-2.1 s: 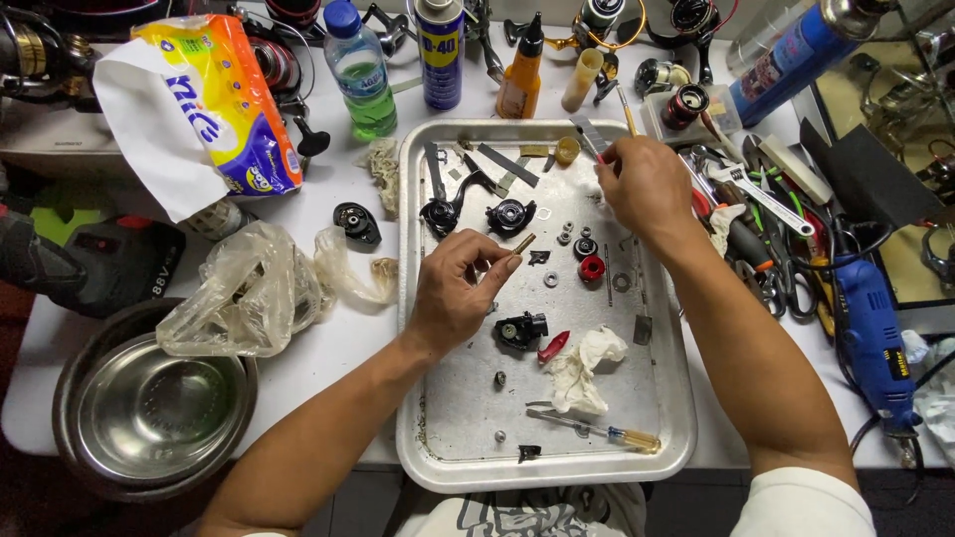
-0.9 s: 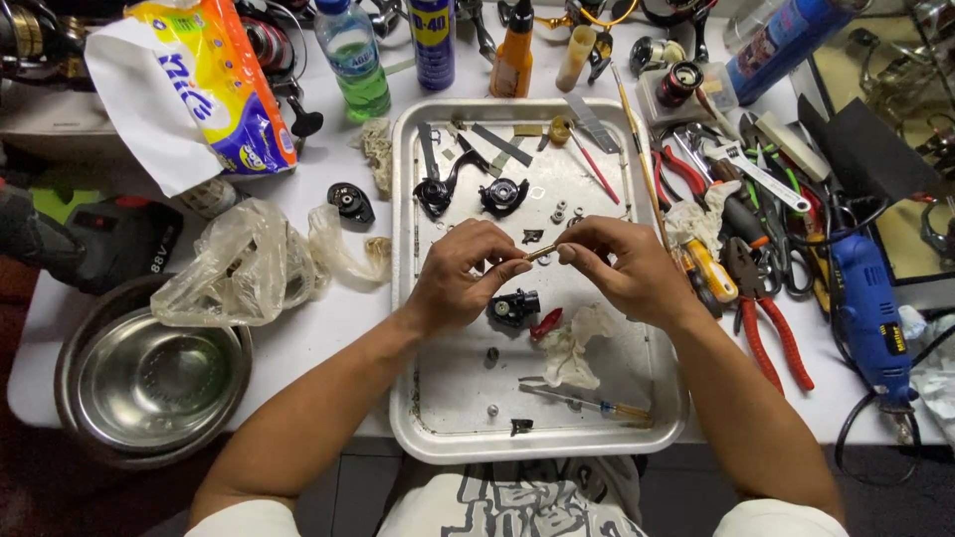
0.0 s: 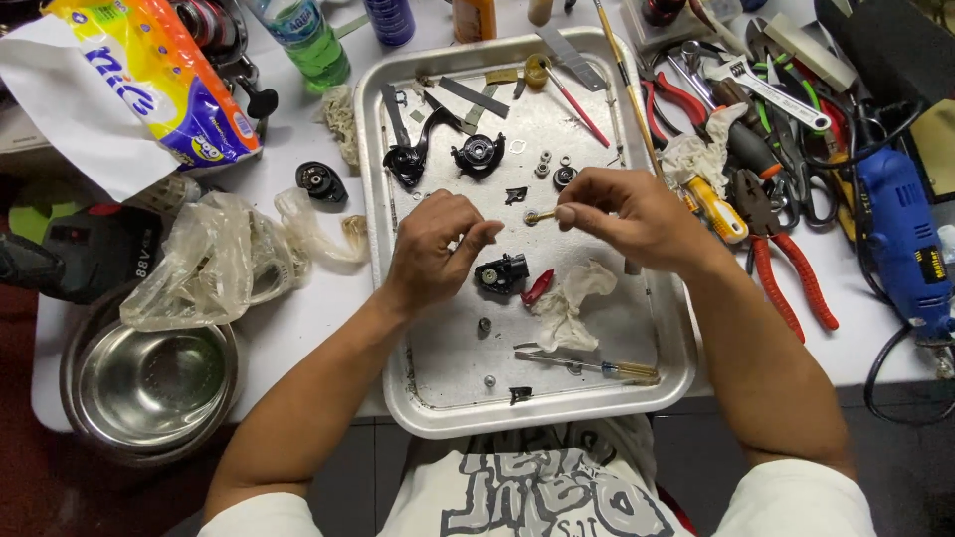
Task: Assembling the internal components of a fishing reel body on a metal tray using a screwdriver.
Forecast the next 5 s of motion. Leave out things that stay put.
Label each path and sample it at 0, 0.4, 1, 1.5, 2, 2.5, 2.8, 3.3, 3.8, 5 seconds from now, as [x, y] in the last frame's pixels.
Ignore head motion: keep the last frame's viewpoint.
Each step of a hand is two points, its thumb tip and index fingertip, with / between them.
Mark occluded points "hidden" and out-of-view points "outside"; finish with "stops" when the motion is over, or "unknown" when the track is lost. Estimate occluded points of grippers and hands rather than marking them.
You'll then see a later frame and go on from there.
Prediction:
brass pinion shaft: [542, 216] [581, 175] [588, 178] [595, 177] [591, 181] [575, 204] [576, 215] [542, 246] [536, 242] [521, 229]
black reel body housing: [501, 274] [501, 274] [501, 274] [501, 274] [501, 274] [511, 271] [519, 254] [514, 241] [506, 247] [502, 239]
crumpled white tissue: [571, 306] [571, 306] [592, 334] [603, 358] [598, 352] stops
left hand: [499, 225]/[489, 241] [550, 304]/[558, 273] [591, 304]/[578, 307] [598, 342]/[594, 322] [532, 294]/[522, 247] [524, 282]/[517, 254] [533, 271]/[534, 238] [530, 264]/[532, 229] [530, 263]/[529, 228] [520, 248]/[517, 218]
right hand: [558, 210]/[556, 214] [601, 173]/[599, 177] [610, 173]/[605, 178] [617, 173]/[612, 179] [612, 179]/[609, 176] [588, 201]/[583, 189] [590, 210]/[585, 199] [554, 246]/[550, 241] [543, 237]/[535, 235] [529, 229]/[523, 224]

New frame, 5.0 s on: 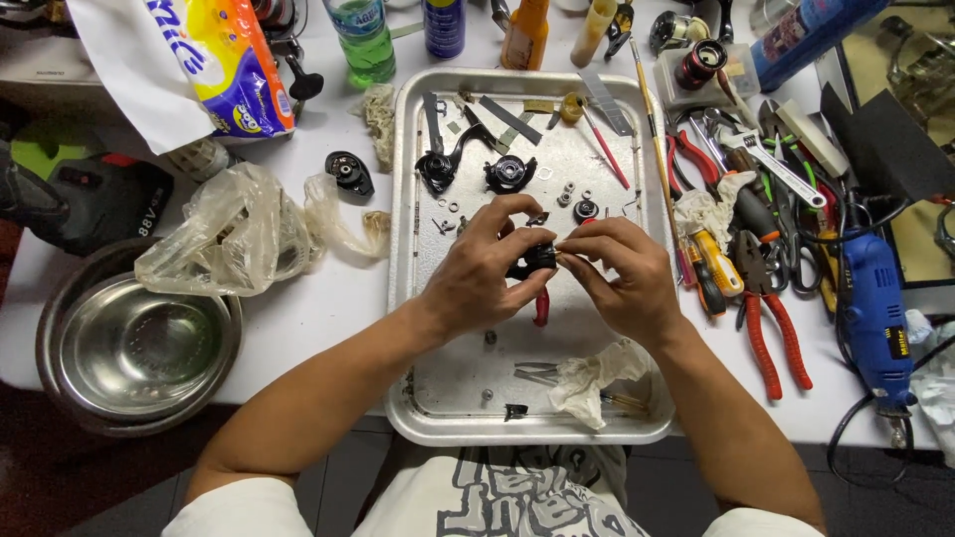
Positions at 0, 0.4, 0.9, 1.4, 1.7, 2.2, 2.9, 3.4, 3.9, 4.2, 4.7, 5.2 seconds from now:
black reel body housing: [534, 257] [536, 259] [545, 262] [544, 232] [543, 228] [540, 217] [518, 193] [533, 209] [533, 217] stops
small silver bearing: [586, 194] [586, 194] [586, 194] [586, 194] [586, 194] [586, 194] [585, 199] [583, 205] [539, 216] [538, 215] hidden hidden
left hand: [550, 268]/[553, 239] [551, 269]/[556, 241] [556, 274]/[563, 244] [537, 240]/[545, 201] [537, 236]/[539, 195] [533, 229]/[538, 190] [517, 208]/[521, 173] [532, 225]/[537, 187] [540, 241]/[544, 197] [539, 244]/[545, 203] [542, 248]/[549, 208] [544, 250]/[550, 210]
right hand: [562, 251]/[558, 246] [566, 253]/[558, 250] [567, 259]/[564, 259] [606, 235]/[595, 234] [637, 210]/[636, 212] [609, 197]/[605, 184] [599, 195]/[604, 181] [585, 209]/[584, 198] [544, 218]/[544, 209] [544, 217]/[543, 209] [551, 223]/[552, 219] [552, 226]/[556, 222]

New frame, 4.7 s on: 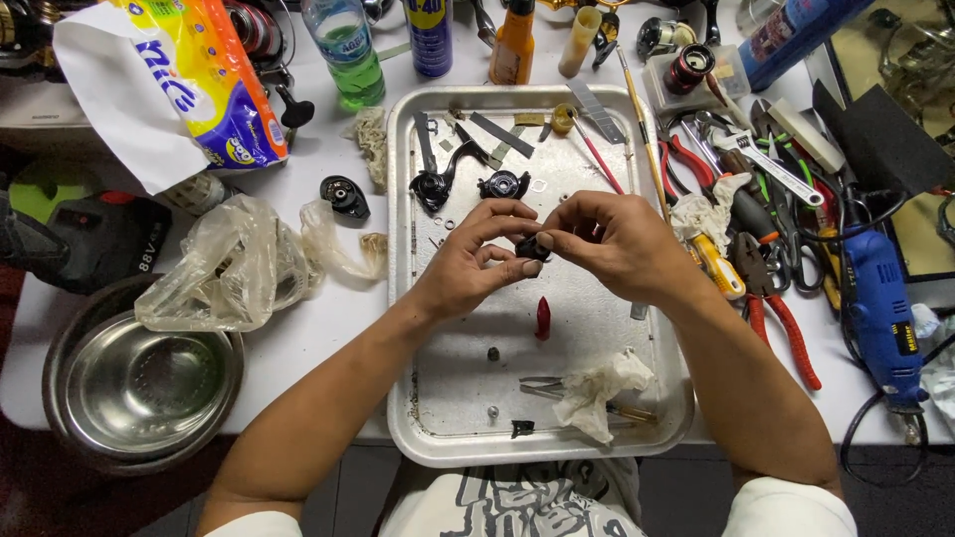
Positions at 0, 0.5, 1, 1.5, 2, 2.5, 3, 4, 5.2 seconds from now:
right hand: [546, 241]/[547, 237] [548, 244]/[551, 240] [548, 247]/[547, 240] [546, 238]/[544, 233] [549, 253]/[544, 233] [550, 250]/[544, 233] [545, 252]/[538, 236] [530, 243]/[528, 228] [548, 243]/[555, 252]

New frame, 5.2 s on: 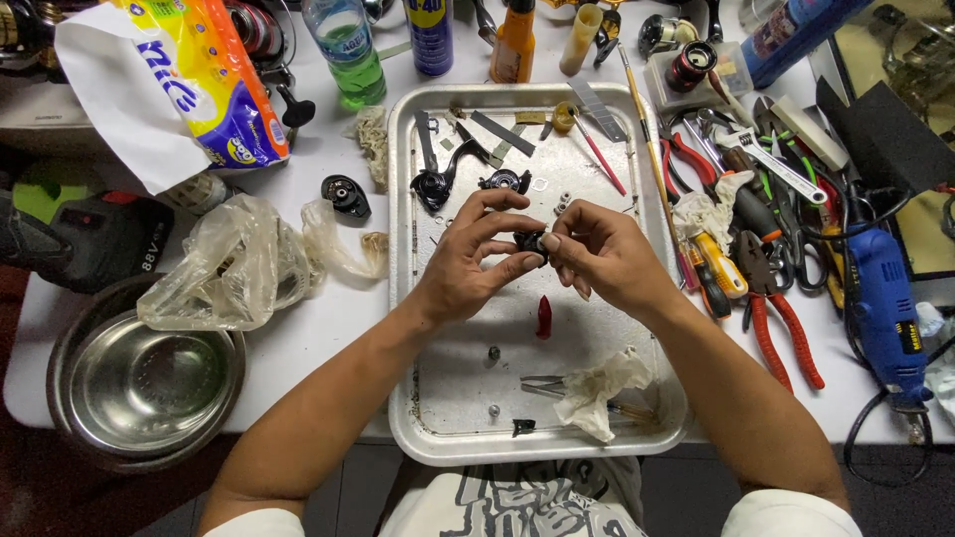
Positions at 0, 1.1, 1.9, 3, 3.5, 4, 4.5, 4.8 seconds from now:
long yellow paintbrush: [648, 134] [648, 134] [648, 134] [648, 134] [655, 132] [792, 178] [735, 246] [730, 260]
right hand: [548, 242]/[555, 251] [544, 252]/[547, 252] [543, 249]/[560, 229] [670, 178]/[685, 180] [672, 185]/[686, 201] [641, 214]/[642, 208] [578, 244]/[571, 245] [578, 248]/[571, 248]

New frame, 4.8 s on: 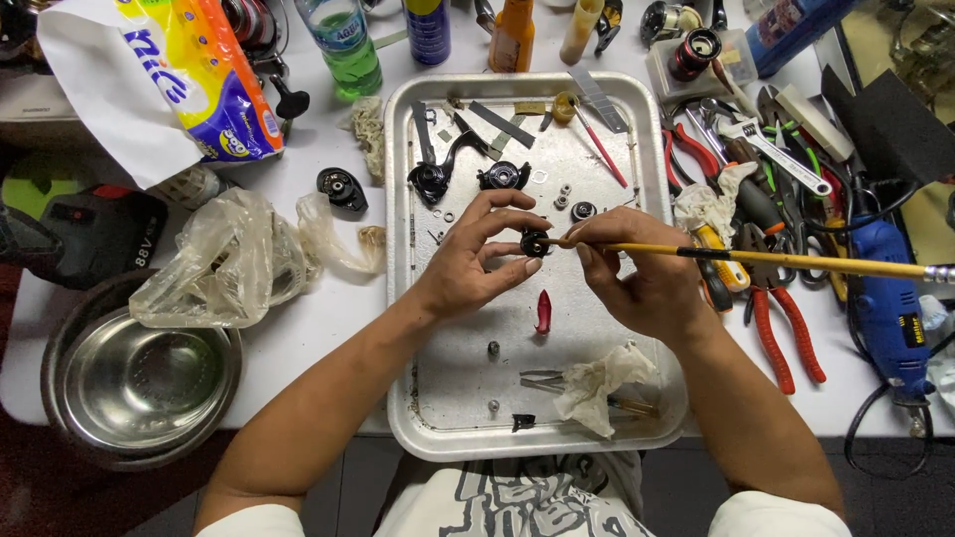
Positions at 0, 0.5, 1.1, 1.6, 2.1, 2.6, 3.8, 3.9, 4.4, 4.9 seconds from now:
long yellow paintbrush: [739, 257] [740, 269] [737, 301] [752, 309] [757, 323] [739, 341] [757, 338] [758, 338] [755, 344] [769, 357]
right hand: [579, 242]/[571, 242] [577, 248]/[568, 248] [571, 254]/[564, 253] [573, 250]/[566, 249] [587, 268]/[581, 263] [572, 269]/[565, 262] [598, 277]/[591, 267] [592, 276]/[583, 268] [583, 273]/[574, 265] [583, 281]/[574, 272]

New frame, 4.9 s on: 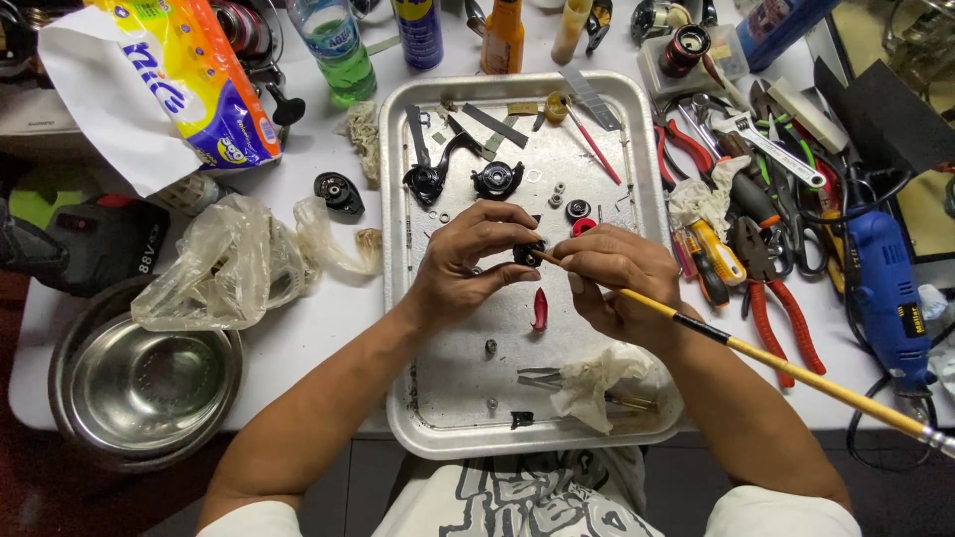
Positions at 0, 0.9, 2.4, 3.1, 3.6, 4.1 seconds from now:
black reel body housing: [527, 254] [533, 266] [497, 248] [496, 258] stops
long yellow paintbrush: [731, 340] [747, 122] [575, 122] [564, 120] [554, 124] [544, 127]
left hand: [537, 270]/[539, 234] [541, 290]/[542, 245] [531, 257]/[519, 227] [533, 256]/[533, 235] stops
right hand: [569, 275]/[561, 267] [637, 203]/[617, 216] [560, 233]/[555, 234] [551, 244]/[551, 243] [549, 249]/[545, 251] [547, 249]/[542, 252]

